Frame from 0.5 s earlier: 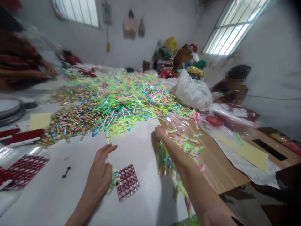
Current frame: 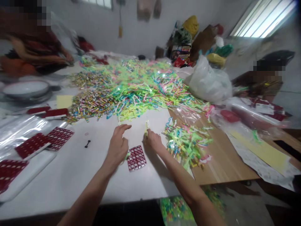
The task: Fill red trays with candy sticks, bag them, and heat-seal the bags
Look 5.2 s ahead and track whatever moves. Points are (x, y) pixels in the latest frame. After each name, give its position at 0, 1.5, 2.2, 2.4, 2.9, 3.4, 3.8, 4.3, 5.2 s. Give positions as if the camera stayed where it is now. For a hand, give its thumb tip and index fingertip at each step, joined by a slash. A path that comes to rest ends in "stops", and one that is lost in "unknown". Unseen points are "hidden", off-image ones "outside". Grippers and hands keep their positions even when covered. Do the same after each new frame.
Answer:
red perforated tray: (136, 158) (136, 158) (136, 160) (137, 159) (136, 155) (136, 152) (137, 156) (137, 152) (137, 157)
blue candy stick: hidden hidden (146, 146) (150, 148) (151, 174) (123, 157) (124, 161) stops
green candy stick: hidden hidden hidden hidden (145, 140) (145, 140) (145, 140) (152, 156) (127, 155)
left hand: (123, 139)/(131, 126) (107, 133)/(109, 128) (127, 162)/(127, 159) (128, 163)/(129, 159) (126, 161)/(130, 157) (127, 161)/(130, 159) (130, 161)/(130, 159) (134, 162)/(131, 157) unknown
right hand: (149, 137)/(149, 133) (146, 148)/(143, 147) (153, 146)/(152, 144) (160, 152)/(159, 150) (139, 160)/(138, 161) (135, 159)/(134, 158) (150, 149)/(151, 148) (138, 162)/(138, 162) (133, 165)/(133, 162)

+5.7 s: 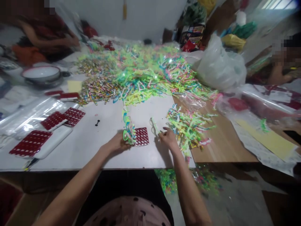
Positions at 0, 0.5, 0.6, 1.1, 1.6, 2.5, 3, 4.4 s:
green candy stick: (155, 127) (147, 125) (145, 125) hidden hidden hidden hidden hidden
yellow-green candy stick: hidden hidden hidden hidden (156, 113) (149, 125) hidden hidden
left hand: (130, 142)/(130, 138) (138, 109)/(137, 107) (138, 109)/(136, 108) (137, 107)/(138, 113) (137, 108)/(136, 107) (136, 112)/(138, 114) (137, 111)/(137, 115) (138, 110)/(137, 116)

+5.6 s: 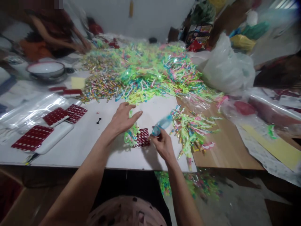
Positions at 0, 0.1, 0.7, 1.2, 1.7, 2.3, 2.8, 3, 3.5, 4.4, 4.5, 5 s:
blue candy stick: (161, 126) (157, 134) (135, 138) hidden hidden hidden hidden hidden hidden hidden hidden hidden
blue candy stick: hidden hidden hidden (168, 114) (158, 118) (149, 138) hidden hidden hidden hidden hidden hidden
green candy stick: hidden hidden hidden hidden (167, 126) (167, 126) (167, 126) (166, 125) (151, 127) hidden hidden hidden
left hand: (142, 113)/(137, 108) (141, 115)/(139, 110) (143, 116)/(141, 111) (139, 118)/(143, 114) (137, 118)/(143, 114) (137, 118)/(143, 114) (145, 118)/(144, 114) (145, 118)/(144, 114) (143, 117)/(143, 114) (143, 116)/(143, 114) (145, 118)/(144, 116) (150, 122)/(147, 119)
right hand: (150, 136)/(151, 131) (147, 137)/(146, 135) (143, 139)/(142, 139) (159, 122)/(159, 121) (157, 129)/(158, 125) (142, 142)/(141, 141) (172, 132)/(169, 130) (170, 127)/(168, 128) (157, 135)/(157, 135) (159, 139)/(156, 137) (173, 130)/(170, 129) (162, 139)/(162, 138)

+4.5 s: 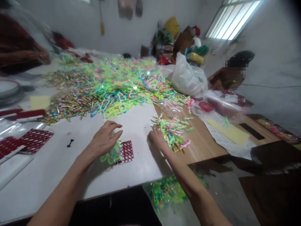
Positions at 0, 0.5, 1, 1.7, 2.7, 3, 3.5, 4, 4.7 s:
pink candy stick: hidden (137, 139) (143, 140) hidden hidden hidden hidden hidden hidden
yellow-green candy stick: hidden hidden hidden hidden (144, 132) (127, 129) (137, 116) hidden hidden
left hand: (122, 131)/(122, 128) (126, 134)/(125, 130) (130, 124)/(125, 122) (123, 127)/(126, 125) (126, 128)/(126, 125) (128, 127)/(126, 125) (127, 127)/(126, 125) (134, 125)/(129, 124) (135, 127)/(130, 125)
right hand: (154, 136)/(151, 136) (144, 148)/(144, 147) (130, 145)/(128, 145) (127, 147)/(126, 145) (137, 141)/(138, 141) (132, 133)/(131, 132) (135, 133)/(138, 132) unknown

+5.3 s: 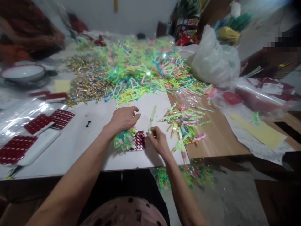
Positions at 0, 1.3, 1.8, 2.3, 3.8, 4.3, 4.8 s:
green candy stick: hidden (154, 123) (153, 130) (131, 138) hidden hidden hidden
green candy stick: hidden (166, 108) (166, 108) (166, 108) (158, 144) (133, 141) hidden
left hand: (140, 114)/(139, 111) (144, 116)/(140, 112) (143, 116)/(139, 112) (147, 112)/(141, 112) (136, 119)/(136, 113) (142, 124)/(138, 114) (132, 118)/(134, 113)
right hand: (150, 134)/(150, 132) (154, 137)/(152, 136) (142, 138)/(144, 135) (139, 140)/(138, 139) (142, 144)/(140, 144) (138, 145)/(137, 143) (183, 120)/(183, 117)

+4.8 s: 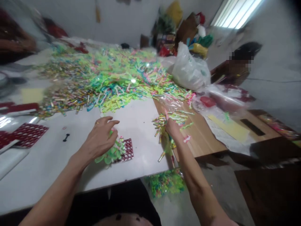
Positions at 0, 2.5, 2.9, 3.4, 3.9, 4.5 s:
pink candy stick: (166, 116) (114, 152) stops
left hand: (117, 127)/(120, 121) (125, 122)/(121, 117) (128, 123)/(124, 117) (127, 124)/(125, 117) (123, 123)/(126, 120) (123, 122)/(125, 120)

